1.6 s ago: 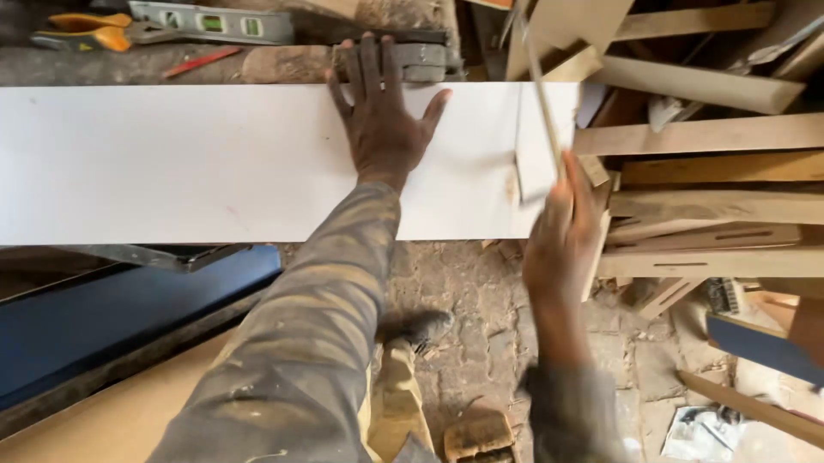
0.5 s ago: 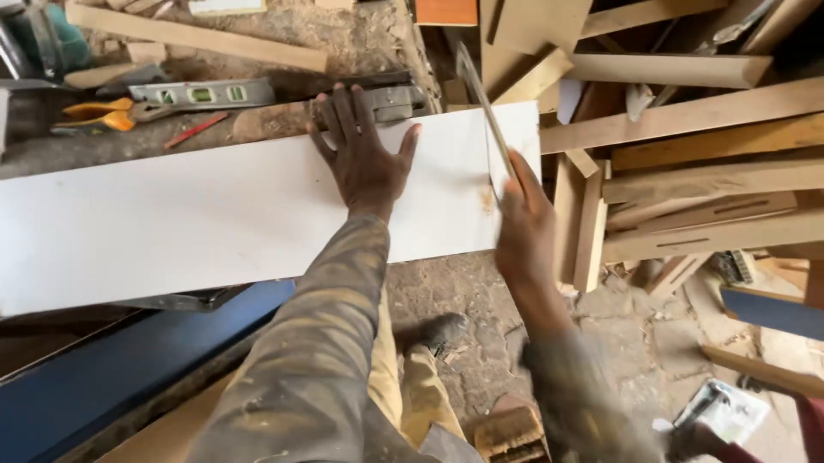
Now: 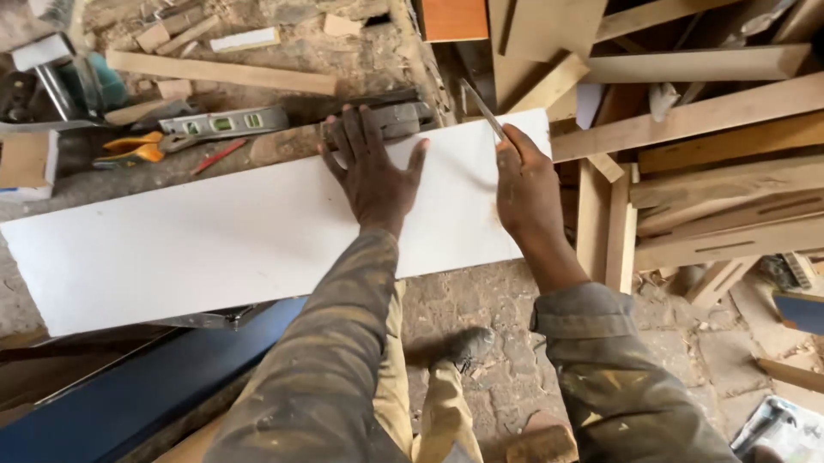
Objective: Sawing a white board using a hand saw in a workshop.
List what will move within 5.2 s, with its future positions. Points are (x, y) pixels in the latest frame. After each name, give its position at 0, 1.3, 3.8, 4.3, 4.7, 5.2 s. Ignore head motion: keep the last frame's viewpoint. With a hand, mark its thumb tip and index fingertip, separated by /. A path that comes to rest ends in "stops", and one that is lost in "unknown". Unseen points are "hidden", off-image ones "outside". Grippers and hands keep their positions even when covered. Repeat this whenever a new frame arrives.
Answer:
long white board: (283, 228) (268, 232) (281, 244) (272, 243) stops
metal-framed hand saw: (491, 123) (494, 84) hidden hidden hidden (530, 197)
left hand: (428, 148)/(365, 113) (431, 147)/(364, 112) (479, 268)/(475, 217) (479, 239)/(480, 188) (477, 260)/(460, 201) (427, 177)/(373, 150)
right hand: (497, 148)/(498, 132) (535, 80)/(517, 76) unknown

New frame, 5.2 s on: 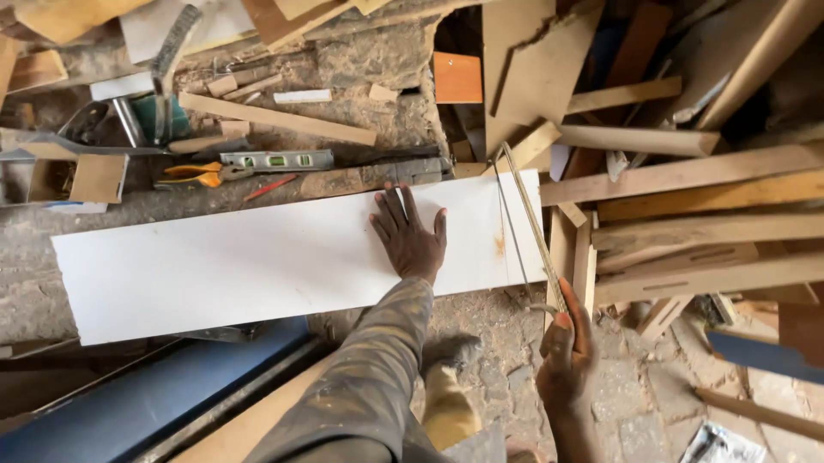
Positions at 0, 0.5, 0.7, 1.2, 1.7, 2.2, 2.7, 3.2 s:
long white board: (306, 255) (303, 263) (302, 263) (304, 257) (307, 255) (319, 251) (332, 247) (313, 249)
metal-framed hand saw: (533, 231) (520, 219) (515, 217) (506, 184) (507, 193) (516, 192) (523, 214) (516, 209)
left hand: (443, 210)/(401, 185) (438, 204)/(389, 188) (437, 205)/(388, 188) (436, 200)/(387, 184) (435, 196)/(383, 183) (437, 193)/(384, 180) (437, 192)/(384, 179) (459, 202)/(418, 160)
right hand: (564, 321)/(563, 286) (546, 265)/(539, 240) (540, 270)/(536, 245) (531, 241)/(527, 217) (530, 258)/(528, 228) (542, 275)/(541, 247) (543, 287)/(545, 260) (536, 263)/(538, 236)

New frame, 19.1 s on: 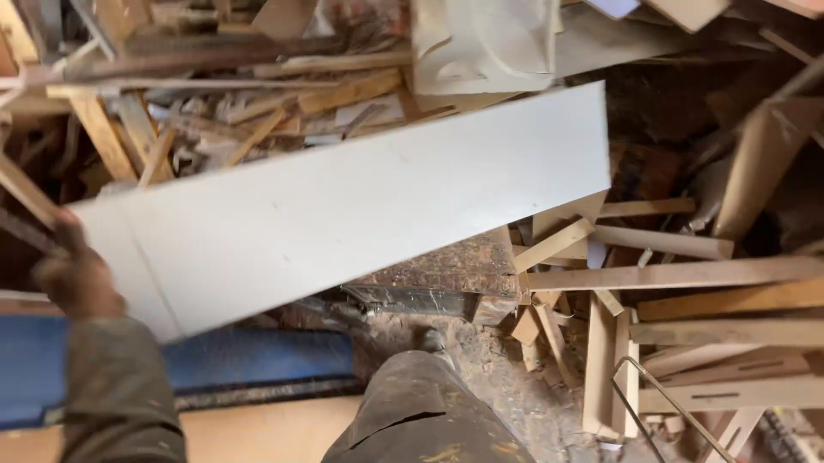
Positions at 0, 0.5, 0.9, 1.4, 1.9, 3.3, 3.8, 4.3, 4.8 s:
long white board: (354, 206) (424, 292) (454, 255) (466, 248) (459, 271) (459, 287) (459, 284) (456, 291) (451, 299)
metal-framed hand saw: hidden hidden hidden (462, 326) (420, 384) (387, 399) (370, 395) (365, 397) (373, 396)
left hand: (67, 210)/(84, 247) (264, 403)/(293, 441) (327, 402)/(344, 413) (394, 412)/(367, 413) (384, 394)/(397, 413) (389, 387)/(400, 391) (390, 383)/(400, 387) (394, 387)/(407, 395) (395, 404)/(413, 412)

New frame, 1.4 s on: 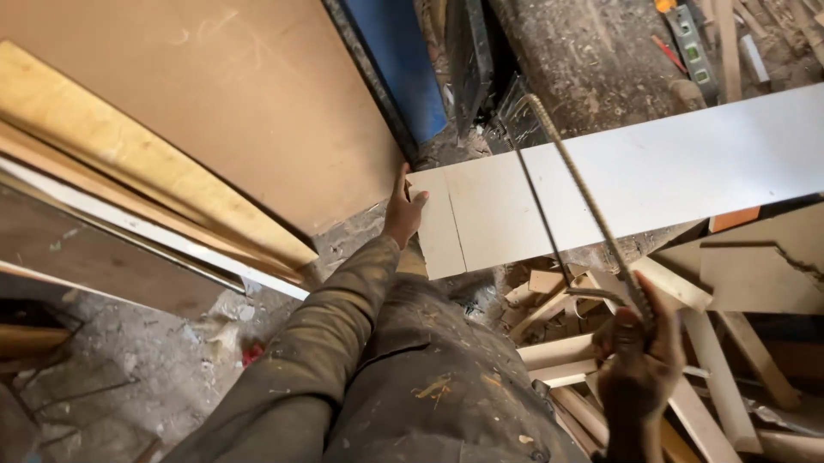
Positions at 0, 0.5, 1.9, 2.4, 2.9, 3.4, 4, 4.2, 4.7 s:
long white board: (637, 177) (610, 182) (585, 192) (589, 190) (585, 190) (577, 189) (592, 188) (581, 183) (581, 182)
metal-framed hand saw: (586, 212) (481, 201) (446, 177) (442, 159) (438, 155) (440, 163) (434, 141) (458, 198) (461, 199)
left hand: (424, 193)/(408, 169) (436, 175)/(425, 196) (442, 177)/(441, 190) (446, 175)/(444, 187) (447, 181)/(443, 197) (436, 190)/(432, 210) (436, 182)/(432, 206) (437, 185)/(434, 212) (436, 176)/(434, 200)
right hand: (625, 314)/(634, 283) (507, 285)/(517, 258) (474, 256)/(476, 228) (467, 228)/(470, 205) (468, 219)/(471, 196) (467, 216)/(470, 197) (460, 203)/(468, 184) (490, 259)/(495, 236) (498, 260)/(499, 236)

